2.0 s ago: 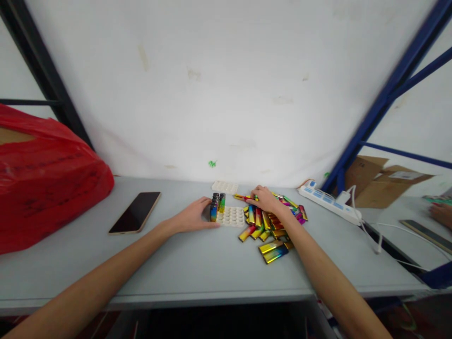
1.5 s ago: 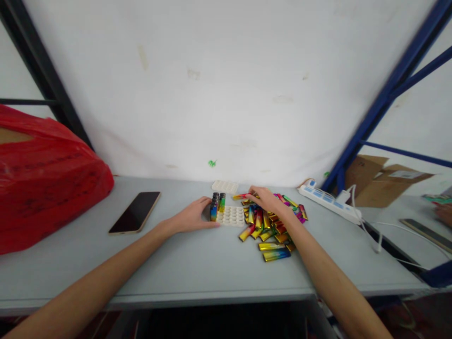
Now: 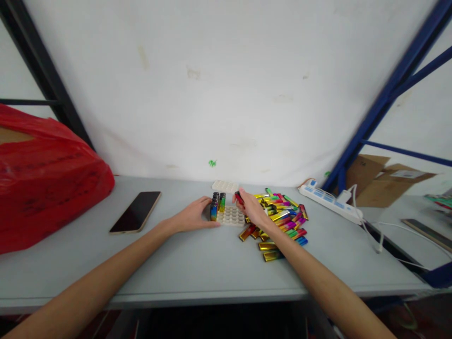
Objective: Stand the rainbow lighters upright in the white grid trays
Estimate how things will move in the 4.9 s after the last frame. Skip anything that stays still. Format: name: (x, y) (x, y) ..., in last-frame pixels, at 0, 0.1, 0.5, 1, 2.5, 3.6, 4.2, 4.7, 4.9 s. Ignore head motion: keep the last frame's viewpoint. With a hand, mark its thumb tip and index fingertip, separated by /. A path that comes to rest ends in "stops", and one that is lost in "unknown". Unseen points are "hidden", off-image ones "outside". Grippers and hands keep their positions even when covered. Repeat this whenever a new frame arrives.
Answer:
red and gold lighter: (240, 201) (237, 201) (226, 205) (222, 206) stops
gold metallic lighter: hidden hidden hidden hidden (256, 188) (241, 196) (242, 199) (229, 208) (225, 210)

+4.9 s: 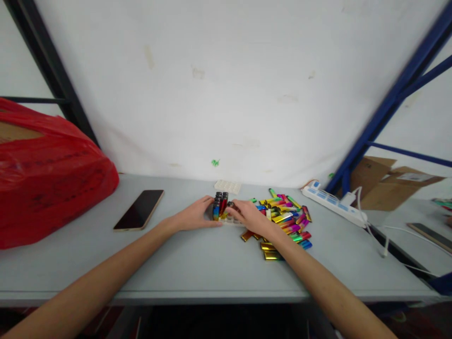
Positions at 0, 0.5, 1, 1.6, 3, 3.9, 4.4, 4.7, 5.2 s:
green and gold lighter: hidden hidden (248, 204) (251, 193) (237, 210) (222, 213) stops
silver and gold lighter: hidden hidden hidden hidden hidden hidden hidden (269, 203) (259, 196)
right hand: (225, 209)/(232, 214) (245, 198)/(240, 197) (248, 205)/(247, 205) (246, 188)/(249, 195) (229, 205)/(235, 211) (238, 198)/(243, 205) (264, 210)/(267, 206) (267, 210)/(267, 205) (252, 188)/(252, 191)

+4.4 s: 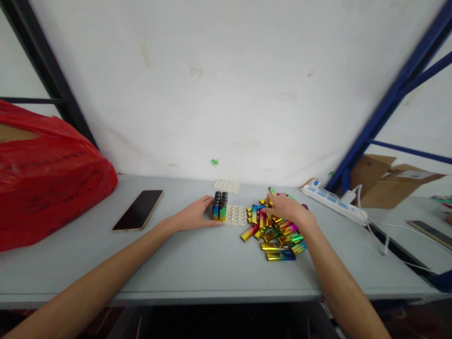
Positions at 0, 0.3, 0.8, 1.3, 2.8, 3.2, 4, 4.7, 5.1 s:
silver and gold lighter: hidden (269, 202) (258, 195) (253, 197) (231, 202) stops
blue and gold lighter: hidden hidden hidden hidden hidden (258, 206) (253, 193) (255, 195) (254, 197)
right hand: (264, 210)/(267, 205) (266, 210)/(267, 204) (252, 187)/(252, 190) (244, 191)/(255, 203) (258, 199)/(251, 195) (249, 211)/(250, 203) (246, 196)/(246, 191) (246, 192)/(255, 202) (244, 194)/(253, 203)

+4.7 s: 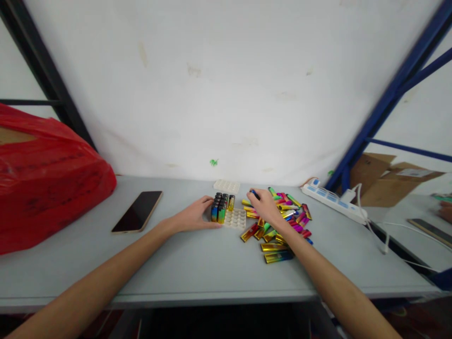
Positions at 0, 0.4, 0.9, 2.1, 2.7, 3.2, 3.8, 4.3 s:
blue and gold lighter: (255, 195) (254, 197) (241, 205) (231, 204) stops
red and gold lighter: hidden hidden hidden hidden (269, 198) (265, 190) (259, 187) (257, 192)
right hand: (246, 192)/(255, 202) (244, 194)/(253, 203) (237, 197)/(243, 206) (279, 202)/(269, 200) (268, 202)/(265, 201) (265, 189)/(261, 190) (252, 183)/(252, 193) (247, 187)/(254, 199)

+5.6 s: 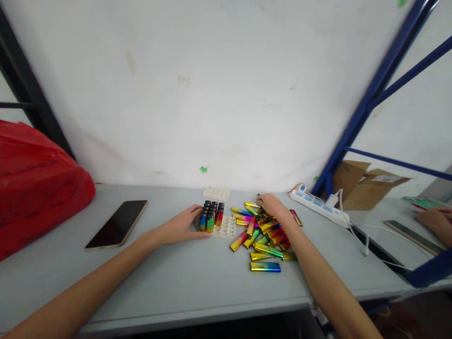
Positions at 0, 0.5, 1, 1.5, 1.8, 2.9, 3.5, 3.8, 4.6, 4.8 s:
green and gold lighter: (259, 198) (254, 195) (244, 200) (237, 205) (229, 216) (219, 221) stops
red and gold lighter: hidden hidden hidden hidden hidden hidden (275, 201) (269, 199) (240, 203) (236, 210)
right hand: (259, 201)/(256, 199) (249, 192)/(249, 191) (240, 189)/(245, 206) (233, 196)/(231, 209) (222, 213)/(234, 219) (250, 196)/(246, 197) (271, 203)/(271, 203) (268, 201)/(269, 202) (237, 189)/(241, 208) (233, 195)/(238, 213)

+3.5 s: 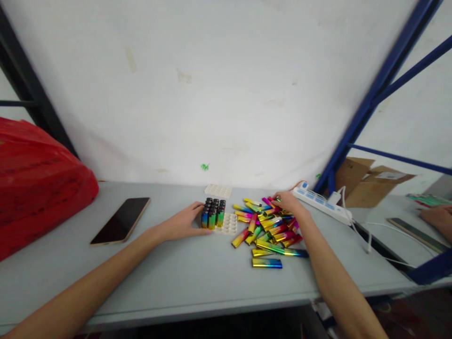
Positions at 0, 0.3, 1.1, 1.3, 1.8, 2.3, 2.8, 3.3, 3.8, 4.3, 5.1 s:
red and gold lighter: (277, 199) (271, 197) (242, 201) (237, 208) (231, 213) (220, 221) (213, 225) stops
green and gold lighter: hidden hidden hidden hidden hidden hidden hidden (261, 222) (243, 204) (245, 197) (235, 211)
right hand: (273, 201)/(273, 201) (270, 199)/(271, 200) (238, 187)/(242, 205) (234, 193)/(240, 211) (227, 209)/(233, 215) (219, 222)/(223, 223) (229, 235)/(237, 234) (260, 238)/(254, 234) (245, 207)/(244, 207) (236, 194)/(240, 204) (230, 203)/(237, 213)

